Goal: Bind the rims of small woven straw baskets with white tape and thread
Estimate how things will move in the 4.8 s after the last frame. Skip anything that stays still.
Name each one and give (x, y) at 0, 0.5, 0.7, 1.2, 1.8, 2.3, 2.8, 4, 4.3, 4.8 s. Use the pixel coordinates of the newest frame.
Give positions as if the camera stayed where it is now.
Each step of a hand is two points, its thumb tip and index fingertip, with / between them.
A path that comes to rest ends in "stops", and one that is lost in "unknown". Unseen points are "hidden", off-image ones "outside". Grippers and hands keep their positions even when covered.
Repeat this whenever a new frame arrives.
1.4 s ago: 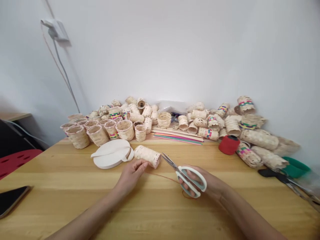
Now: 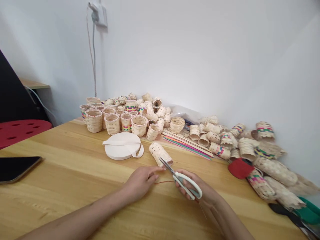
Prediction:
white-handled scissors: (183, 181) (182, 181) (182, 181) (182, 181) (240, 192) (271, 219) stops
small woven basket with bound rim: (160, 155) (160, 154) (160, 154) (161, 153) (173, 142) (177, 141) (184, 137) (95, 127) stops
red thread with needle: (165, 182) (164, 183) (164, 184) (165, 184) (183, 185) stops
left hand: (158, 175)/(165, 170) (156, 174)/(166, 169) (155, 173)/(164, 169) (157, 175)/(166, 172) (160, 176)/(165, 169) (174, 146)/(186, 141) (184, 147)/(183, 123) (100, 130)/(86, 117) (91, 130)/(77, 115) (169, 187)/(175, 180)
right hand: (181, 179)/(174, 176) (182, 178)/(174, 177) (184, 175)/(174, 179) (179, 176)/(176, 178) (236, 192)/(228, 180) (218, 173)/(212, 162) (210, 173)/(206, 166) (206, 175)/(202, 170) (209, 176)/(203, 171) (202, 191)/(199, 190)

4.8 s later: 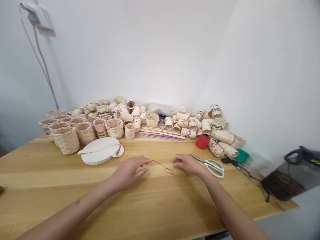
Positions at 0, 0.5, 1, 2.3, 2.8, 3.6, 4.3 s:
red thread with needle: (163, 166) (168, 172) (171, 162) (186, 159) (181, 159) (162, 154) (167, 158)
left hand: (147, 169)/(152, 163) (161, 166)/(159, 168) (150, 169)/(152, 169) (142, 160)/(139, 165) (161, 189)/(164, 175) (133, 159)/(130, 166) (133, 163)/(131, 165)
right hand: (176, 165)/(174, 165) (182, 176)/(178, 179) (200, 157)/(196, 160) (196, 167)/(197, 175) (159, 178)/(158, 182) (190, 148)/(190, 152) (194, 146)/(193, 146)

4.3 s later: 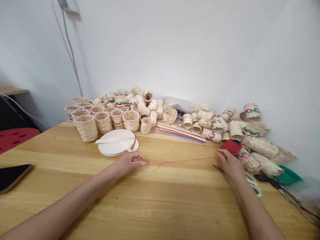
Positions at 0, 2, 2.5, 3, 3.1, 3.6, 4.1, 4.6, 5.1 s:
red thread with needle: (182, 161) (152, 147) (148, 150) (171, 152) (185, 152) (196, 157) (194, 156) (201, 159) (195, 137)
right hand: (218, 153)/(216, 152) (212, 156)/(213, 152) (215, 156)/(216, 152) (206, 154)/(202, 156) (202, 156)/(197, 157) (199, 158)/(194, 153) (198, 154)/(190, 150) (213, 147)/(205, 150) (243, 149)/(246, 149)

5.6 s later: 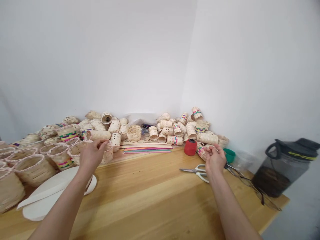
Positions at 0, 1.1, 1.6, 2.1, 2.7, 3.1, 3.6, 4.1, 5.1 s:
white-handled scissors: (199, 172) (199, 172) (199, 172) (199, 172) (199, 172) (199, 172) (199, 172) (199, 172) (225, 186)
red thread with needle: (158, 147) (137, 143) (137, 144) (153, 147) (153, 162) (152, 162) (172, 154) (155, 146) (165, 159)
right hand: (211, 146)/(215, 145) (207, 147)/(205, 146) (206, 147)/(205, 147) (197, 144)/(195, 144) (169, 162)/(162, 163) (166, 161)/(164, 163) (214, 143)/(214, 144) (195, 147)/(192, 142) (223, 187)/(214, 183)

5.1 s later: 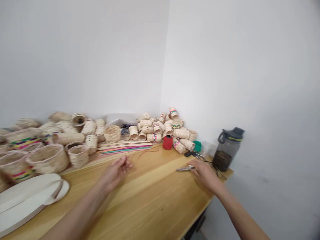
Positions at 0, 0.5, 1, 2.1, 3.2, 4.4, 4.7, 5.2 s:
red thread with needle: (142, 153) (134, 159) (129, 162) stops
left hand: (127, 157)/(127, 159) (112, 162)/(114, 161) (103, 175)/(105, 178) (106, 169)/(113, 168) (115, 174)/(119, 178) (120, 177)/(117, 186) (122, 178)/(120, 188) (120, 175)/(118, 182)
right hand: (189, 169)/(183, 167) (125, 184)/(122, 179) (129, 177)/(130, 181) (124, 178)/(121, 176) (120, 181)/(122, 187) (123, 177)/(120, 178) (121, 179)/(124, 182) (124, 176)/(127, 182)

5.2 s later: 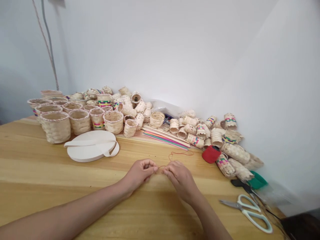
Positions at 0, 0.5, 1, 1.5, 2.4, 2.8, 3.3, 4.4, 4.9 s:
red thread with needle: (170, 157) (170, 157) (170, 158) (170, 156) (171, 154) (171, 155) (171, 155) (177, 154) (176, 154)
left hand: (162, 167)/(156, 171) (166, 174)/(159, 179) (162, 168)/(156, 173) (161, 167)/(156, 172) (156, 164)/(152, 169) (155, 162)/(151, 167) (155, 163)/(152, 169) (161, 164)/(167, 169) (159, 124)/(162, 117)
right hand: (164, 170)/(164, 176) (166, 168)/(161, 169) (162, 170)/(165, 177) (162, 171)/(164, 175) (167, 169)/(162, 163) (169, 168)/(162, 164) (170, 169)/(164, 168) (169, 165)/(163, 163) (163, 173)/(160, 174)

